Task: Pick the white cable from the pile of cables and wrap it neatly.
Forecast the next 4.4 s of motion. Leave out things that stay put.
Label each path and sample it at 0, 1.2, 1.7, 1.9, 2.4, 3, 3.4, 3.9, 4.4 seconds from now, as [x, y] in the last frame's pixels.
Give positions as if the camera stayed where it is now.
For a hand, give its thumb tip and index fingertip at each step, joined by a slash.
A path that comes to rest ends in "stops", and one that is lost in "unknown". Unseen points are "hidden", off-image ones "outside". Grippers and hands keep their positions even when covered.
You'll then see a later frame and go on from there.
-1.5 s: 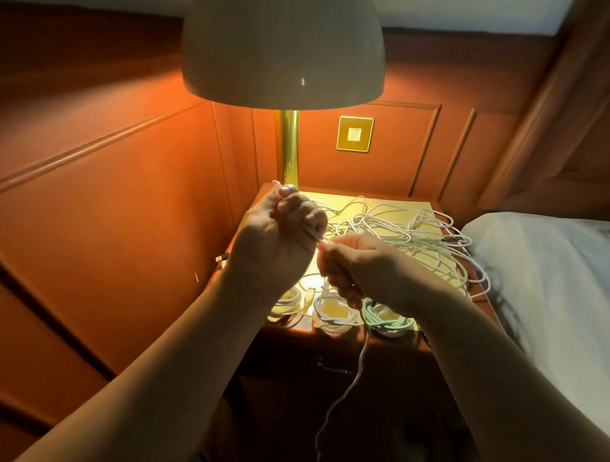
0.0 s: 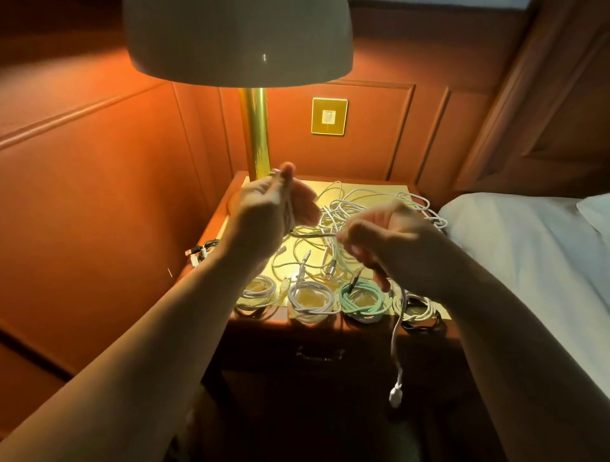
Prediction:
white cable: [297, 227] [324, 190] [304, 231] [302, 236] [275, 230] [275, 228] [299, 232] [310, 230] [328, 236]
left hand: [287, 172]/[311, 202] [335, 201]/[336, 224] unknown
right hand: [335, 224]/[360, 261] [363, 218]/[391, 252] [317, 233]/[304, 217] [309, 223]/[299, 222] [298, 211]/[316, 228] [339, 219]/[335, 240] [346, 206]/[331, 217] [334, 236]/[317, 237] [344, 241]/[323, 252]

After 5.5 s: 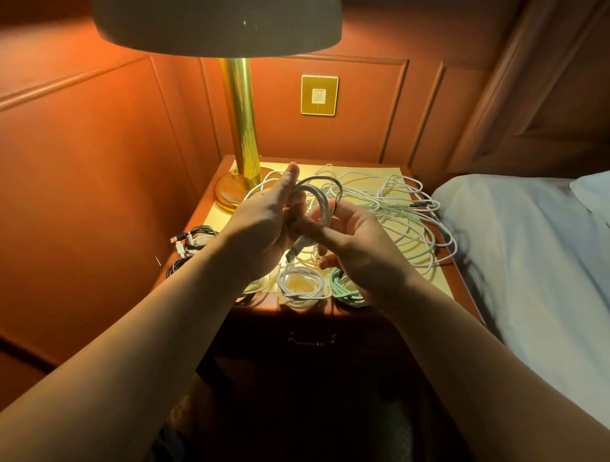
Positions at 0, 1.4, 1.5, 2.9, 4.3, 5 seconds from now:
white cable: [313, 207] [302, 321] [295, 333] [273, 336] [264, 347] [273, 335]
right hand: [300, 220]/[307, 223] [250, 378]/[259, 340] [252, 368]/[271, 326] [301, 316]/[309, 347] [294, 323]/[303, 354] [300, 304]/[291, 343]

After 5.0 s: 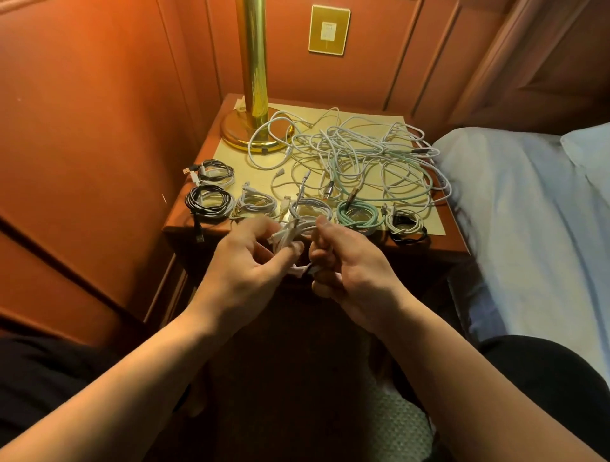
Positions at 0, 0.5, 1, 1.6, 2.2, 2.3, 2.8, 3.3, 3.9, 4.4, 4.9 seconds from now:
white cable: [297, 240] [340, 223] [295, 246] [268, 131] [267, 133] [264, 137] [250, 155] [255, 171] [254, 165] [253, 158] [253, 158]
white cable: hidden hidden hidden hidden hidden hidden hidden [279, 171] [299, 141] [298, 108] [329, 134]
left hand: [301, 245]/[291, 244] [313, 270]/[286, 293] [297, 251]/[254, 283] [248, 123]/[228, 153] [261, 139]/[260, 133] [258, 142]/[257, 133] [244, 150]/[242, 146] [255, 164]/[242, 163] [297, 130]/[294, 151] [238, 54]/[238, 79] [335, 131]/[327, 140]
right hand: [320, 218]/[316, 243] [369, 195]/[372, 218] [313, 216]/[320, 244] [298, 115]/[284, 142] [278, 119]/[265, 135] [271, 119]/[260, 141] [235, 211]/[269, 195] [268, 164]/[282, 171] [300, 139]/[302, 145] [331, 143]/[334, 157] [329, 133]/[326, 129]

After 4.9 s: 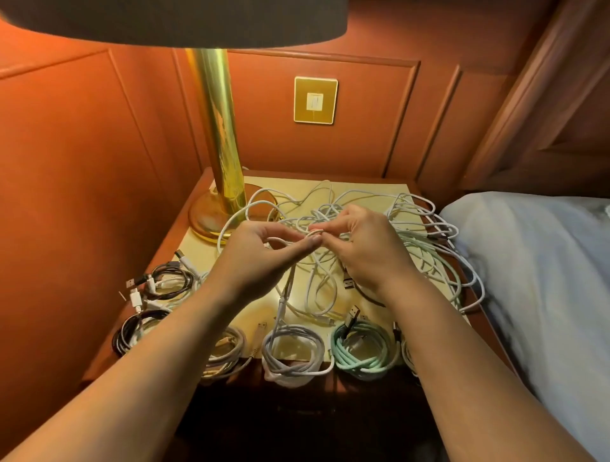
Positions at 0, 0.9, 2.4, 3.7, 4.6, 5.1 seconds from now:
white cable: [315, 234] [289, 182] [286, 206] [282, 204] [248, 198] outside
left hand: [321, 238]/[312, 243] [267, 200]/[267, 210] [306, 231]/[302, 211] [315, 230]/[312, 229] [281, 213]/[286, 216] outside
right hand: [315, 230]/[312, 222] [328, 228]/[333, 228] [316, 230]/[320, 226] [311, 233]/[315, 228] [335, 219]/[312, 202] [329, 397]/[300, 362]

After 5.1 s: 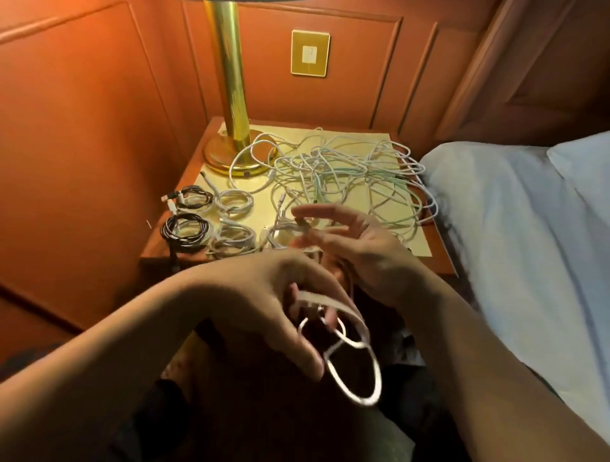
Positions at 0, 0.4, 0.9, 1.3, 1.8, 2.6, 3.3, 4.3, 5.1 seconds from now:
white cable: [341, 343] [352, 393] outside [312, 429] [257, 446] [306, 424] [290, 438] [279, 398] [256, 388]
left hand: [330, 368]/[349, 301] [310, 436]/[311, 393] [325, 418]/outside [311, 449]/outside [237, 352]/[270, 384] [292, 390]/[263, 452] [302, 389]/outside [286, 378]/[302, 409] [239, 336]/[262, 341]
right hand: [312, 230]/[295, 213] [323, 334]/[318, 352] [308, 445]/[314, 437] [325, 389]/[319, 397] [261, 461]/outside [302, 396]/[286, 399] [307, 414]/[301, 406] [291, 432]/[294, 440] [279, 410]/[286, 453]

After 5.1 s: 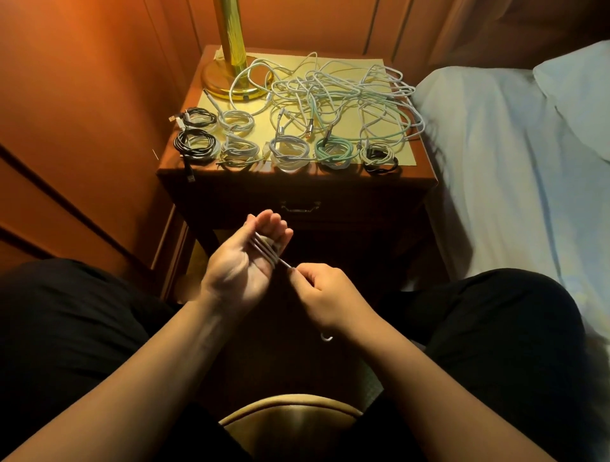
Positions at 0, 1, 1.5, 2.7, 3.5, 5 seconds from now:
white cable: [269, 251] [299, 274] [286, 281] [282, 254] [287, 266] [288, 279]
left hand: [253, 215]/[272, 215] [302, 240]/[277, 273] [317, 222]/[304, 260] [266, 219]/[260, 251] [281, 231]/[294, 255] [286, 228]/[288, 261]
right hand: [288, 268]/[295, 295] [300, 255]/[288, 265] [295, 247]/[288, 254] [332, 245]/[322, 254] [302, 263]/[291, 270] [289, 327]/[287, 304]

